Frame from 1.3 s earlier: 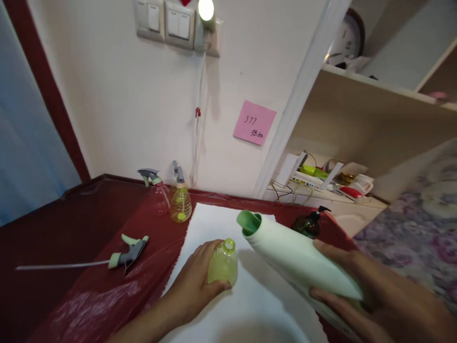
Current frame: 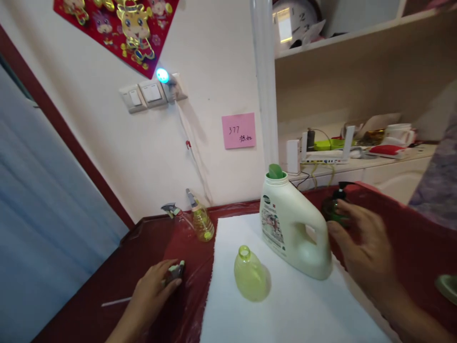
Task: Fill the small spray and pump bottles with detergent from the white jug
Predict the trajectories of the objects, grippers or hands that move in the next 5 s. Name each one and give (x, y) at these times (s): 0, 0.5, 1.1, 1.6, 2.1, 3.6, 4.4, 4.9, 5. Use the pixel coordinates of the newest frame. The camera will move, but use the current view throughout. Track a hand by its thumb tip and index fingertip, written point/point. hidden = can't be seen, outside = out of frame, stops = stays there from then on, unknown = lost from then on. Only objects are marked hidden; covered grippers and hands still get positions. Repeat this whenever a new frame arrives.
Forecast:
grey spray head with green trigger: (174, 272) (168, 285) (152, 216) (209, 186) (217, 189) (245, 249) (239, 251) stops
left hand: (179, 278)/(180, 262) (165, 297)/(173, 278) (153, 224)/(156, 219) (206, 197)/(209, 193) (215, 201)/(217, 198) (263, 271)/(254, 249) (264, 272)/(256, 251) (259, 260)/(245, 251) (256, 255)/(244, 253)
right hand: (331, 221)/(335, 202) (331, 251)/(331, 231) (278, 271)/(272, 262) (283, 275)/(276, 265) (282, 274)/(275, 264) (252, 248)/(247, 253) (245, 251)/(240, 258) (242, 253)/(233, 257) (243, 254)/(234, 258)

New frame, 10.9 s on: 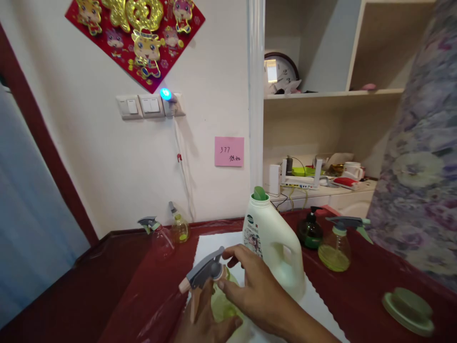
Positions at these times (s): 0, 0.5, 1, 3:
yellow ribbed translucent bottle: (225, 297) (224, 279) (228, 284) (227, 287)
grey spray head with pink trigger: (205, 271) (230, 202) (254, 208) (158, 304)
left hand: (233, 315)/(225, 281) (238, 288)/(225, 256) (231, 309)/(211, 252) (143, 290)/(143, 279)
right hand: (222, 278)/(221, 260) (237, 223)/(238, 218) (256, 225)/(254, 218) (277, 239)/(285, 222)

